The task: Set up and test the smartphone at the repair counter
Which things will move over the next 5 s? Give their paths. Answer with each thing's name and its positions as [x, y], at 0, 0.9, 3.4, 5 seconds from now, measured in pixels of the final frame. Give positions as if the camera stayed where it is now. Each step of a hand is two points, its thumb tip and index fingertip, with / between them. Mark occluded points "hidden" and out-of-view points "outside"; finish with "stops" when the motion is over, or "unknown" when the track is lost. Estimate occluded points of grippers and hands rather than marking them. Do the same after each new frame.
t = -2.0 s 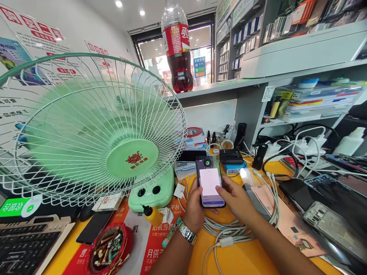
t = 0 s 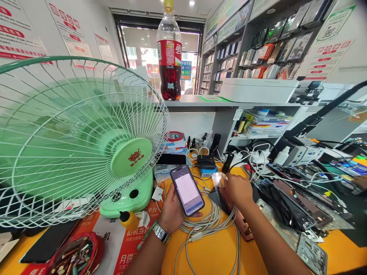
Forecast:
smartphone in dark case: [187, 189] [178, 188] [179, 181] [179, 181]
white charging cable: [206, 228] [189, 228] hidden [194, 224]
left hand: [176, 183]/[194, 180] [166, 181]/[184, 177] [167, 180]/[185, 171] [171, 182]/[186, 174]
right hand: [226, 179]/[228, 180] [187, 211]/[189, 226] unknown

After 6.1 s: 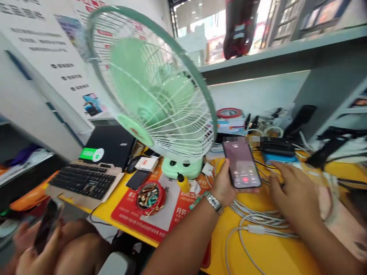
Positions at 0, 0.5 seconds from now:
smartphone in dark case: [241, 163] [254, 170]
left hand: [228, 159]/[251, 163] [259, 189]/[253, 166]
right hand: [272, 176]/[270, 164] [269, 173]/[257, 167]

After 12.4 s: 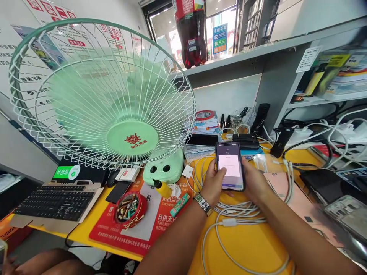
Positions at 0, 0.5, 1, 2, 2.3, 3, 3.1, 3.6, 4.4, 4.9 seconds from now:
left hand: [228, 169]/[223, 158] [225, 171]/[225, 159] [226, 177]/[224, 157] [227, 181]/[225, 157] [230, 183]/[224, 156] [227, 173]/[223, 156] [226, 173]/[223, 156] [226, 173]/[223, 156] [225, 171]/[223, 157] [233, 172]/[223, 159]

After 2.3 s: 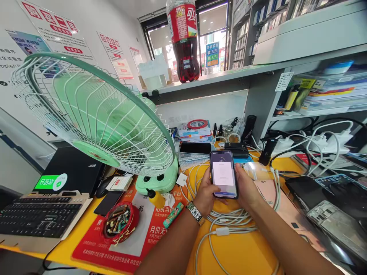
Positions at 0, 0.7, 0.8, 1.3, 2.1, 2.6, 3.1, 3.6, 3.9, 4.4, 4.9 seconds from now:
smartphone in dark case: [224, 174] [223, 174] [223, 175] [223, 175] [223, 175] [222, 176] [222, 176] [222, 176] [223, 176] [224, 176] [229, 180]
left hand: [222, 190]/[217, 164] [219, 180]/[216, 165] [219, 180]/[216, 164] [219, 181]/[215, 164] [218, 179]/[216, 165] [225, 180]/[216, 167] [221, 177]/[215, 167] [220, 176]/[216, 167] [216, 176]/[214, 166] [216, 176]/[215, 168] [222, 178]/[223, 170]
right hand: [233, 165]/[218, 162] [233, 164]/[215, 167] [233, 163]/[215, 167] [233, 163]/[216, 165] [234, 164]/[219, 166] [232, 164]/[216, 166] [231, 164]/[215, 167] [232, 165]/[215, 168] [222, 172]/[222, 169] [224, 175]/[223, 172] [234, 165]/[235, 179]

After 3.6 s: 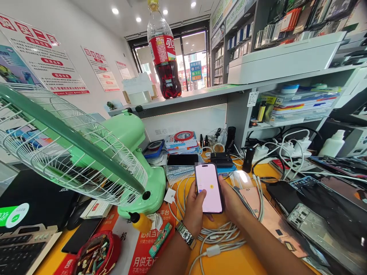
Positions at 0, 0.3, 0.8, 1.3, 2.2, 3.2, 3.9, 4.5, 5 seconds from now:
smartphone in dark case: [209, 189] [209, 188] [210, 188] [216, 192] [216, 194] [206, 188] [200, 183] stops
left hand: [206, 189]/[202, 179] [202, 189]/[201, 178] [203, 189]/[202, 180] [208, 191]/[209, 181] [207, 190]/[210, 183] [197, 185]/[200, 177] [190, 186]/[191, 175] stops
right hand: [217, 176]/[201, 180] [208, 184]/[209, 181] [211, 187]/[210, 184] [219, 176]/[221, 190] [223, 175]/[222, 191] [210, 192]/[207, 189] [203, 202]/[203, 176] [204, 204]/[205, 177] [210, 197]/[203, 180]

